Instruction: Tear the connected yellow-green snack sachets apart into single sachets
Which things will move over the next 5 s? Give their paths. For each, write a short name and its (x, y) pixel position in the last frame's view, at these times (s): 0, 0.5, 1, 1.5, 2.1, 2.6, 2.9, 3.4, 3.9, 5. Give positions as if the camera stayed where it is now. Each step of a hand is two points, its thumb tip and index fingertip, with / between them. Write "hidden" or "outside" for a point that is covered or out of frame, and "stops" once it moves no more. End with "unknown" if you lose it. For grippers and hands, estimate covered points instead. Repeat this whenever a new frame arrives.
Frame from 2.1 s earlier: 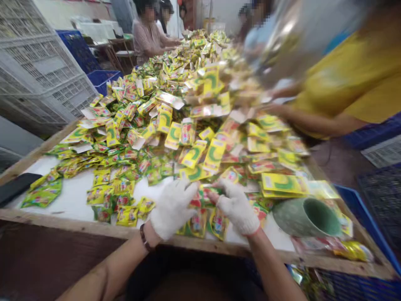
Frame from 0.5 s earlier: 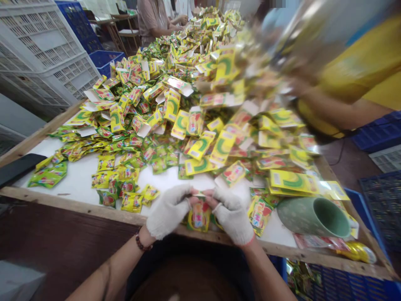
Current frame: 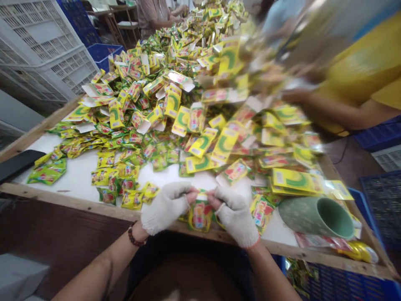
small yellow-green snack box: hidden hidden hidden hidden hidden hidden hidden (203, 156) (185, 189) (203, 197)
bunch of yellow-green sachets: (149, 192) (149, 192) (150, 195) (159, 192) (193, 183) (190, 183) (210, 187) (235, 179) (216, 185) (218, 193)
left hand: (198, 193)/(198, 197) (192, 207)/(203, 202) (147, 191)/(151, 191) (159, 184)/(161, 183) (161, 163)/(156, 157) (186, 182)/(183, 172) (200, 171)/(199, 165) (199, 159)/(201, 160) (182, 192)/(187, 177) (195, 200)/(203, 185)
right hand: (209, 195)/(204, 198) (210, 208)/(201, 202) (216, 189)/(215, 191) (186, 191)/(179, 191) (191, 183)/(189, 182) (192, 184)/(197, 187) (210, 184)/(206, 178) (233, 178)/(227, 167) (217, 185)/(215, 177) (217, 194)/(219, 200)

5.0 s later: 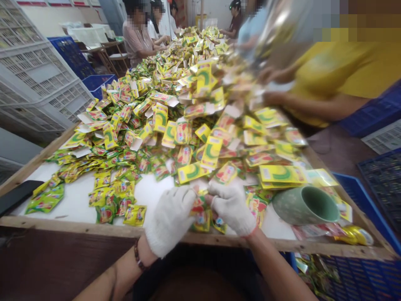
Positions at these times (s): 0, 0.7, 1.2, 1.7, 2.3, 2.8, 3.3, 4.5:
small yellow-green snack box: (196, 203) (191, 201) (183, 222) (179, 220) (184, 214) (193, 208) (196, 217) (196, 217)
bunch of yellow-green sachets: hidden hidden hidden hidden hidden hidden (161, 172) (177, 192)
left hand: (189, 208)/(196, 191) (191, 197)/(185, 182) (183, 208)/(182, 195) (189, 223)/(191, 221) (192, 226)/(193, 215) (200, 211)/(200, 215) (159, 174)/(160, 171) (170, 191)/(177, 189)
right hand: (207, 197)/(210, 203) (202, 191)/(203, 185) (190, 206)/(185, 204) (187, 202)/(181, 186) (189, 197)/(183, 189) (196, 197)/(191, 188) (205, 189)/(202, 187) (182, 188)/(187, 191)

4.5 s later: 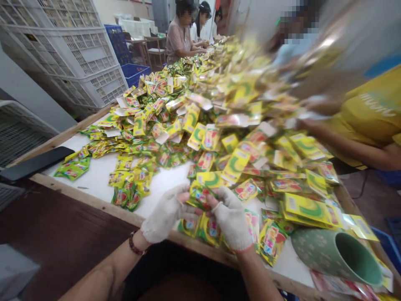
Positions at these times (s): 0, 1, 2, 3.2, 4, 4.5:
small yellow-green snack box: (206, 161) (194, 199) (196, 198) (196, 213) (197, 219) (191, 225)
bunch of yellow-green sachets: (199, 196) (223, 196) (214, 194) hidden hidden hidden
left hand: (196, 194)/(198, 192) (200, 186)/(208, 189) (191, 204)/(197, 186) (198, 208)/(194, 191) (209, 234)/(203, 230) (205, 233)/(206, 231)
right hand: (206, 194)/(207, 197) (227, 193)/(226, 185) (216, 197)/(214, 196) (207, 201)/(206, 205) (208, 197)/(200, 189) (206, 215)/(195, 191)

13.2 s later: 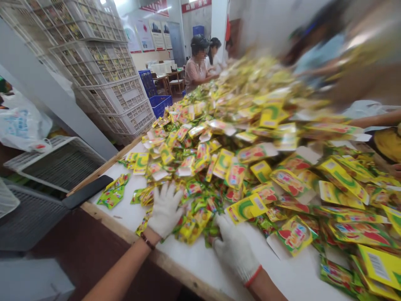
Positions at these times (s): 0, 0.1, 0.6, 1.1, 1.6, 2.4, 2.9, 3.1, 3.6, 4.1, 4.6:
small yellow-green snack box: hidden hidden hidden hidden hidden hidden hidden (185, 165) (180, 164) (186, 204) (201, 227)
bunch of yellow-green sachets: (212, 231) (214, 229) (216, 228) (216, 227) (218, 229) (210, 234) (217, 230) (216, 231) (219, 226) (232, 218) (225, 225)
loose heap of yellow-green sachets: (191, 221) (192, 222) (194, 224) (188, 234) (188, 245) (185, 234) (185, 234) (185, 234) (185, 234) hidden hidden
left hand: (183, 204)/(183, 190) (186, 198)/(185, 190) (191, 202)/(197, 200) (190, 211)/(198, 208) (187, 208)/(190, 211) (212, 236)/(212, 227) (187, 187)/(192, 181) (176, 165)/(185, 158) (180, 169)/(184, 157) (194, 218)/(195, 207) (195, 233)/(200, 216)
right hand: (215, 237)/(210, 227) (217, 234)/(213, 227) (221, 228)/(216, 223) (219, 235)/(209, 218) (219, 230)/(214, 222) (215, 235)/(212, 217) (218, 228)/(214, 221) (216, 233)/(212, 223) (220, 229)/(217, 223) (236, 208)/(235, 203) (225, 222)/(224, 219)

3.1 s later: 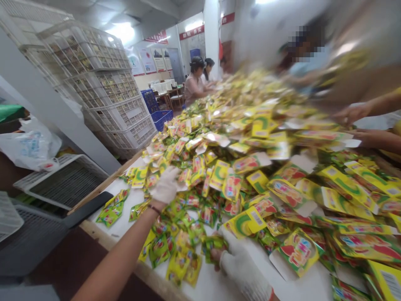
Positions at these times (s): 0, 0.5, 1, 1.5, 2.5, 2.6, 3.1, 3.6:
small yellow-green snack box: (183, 177) (177, 177) (182, 218) (199, 244) (212, 260) (213, 262) (216, 257) (228, 264)
bunch of yellow-green sachets: (214, 248) (216, 243) (229, 232) (222, 241) (227, 257) (230, 263) hidden hidden
left hand: (174, 178)/(182, 171) (177, 182)/(181, 170) (188, 234)/(191, 221) (193, 251)/(198, 231) (203, 263)/(210, 242) (205, 266)/(212, 244) (206, 262)/(212, 238) (228, 271)/(226, 243)
right hand: (213, 250)/(210, 239) (217, 245)/(214, 239) (232, 222)/(233, 216) (222, 237)/(222, 235) (232, 257)/(243, 271) (232, 262)/(247, 275) (232, 254)/(231, 265) (235, 267)/(244, 278)

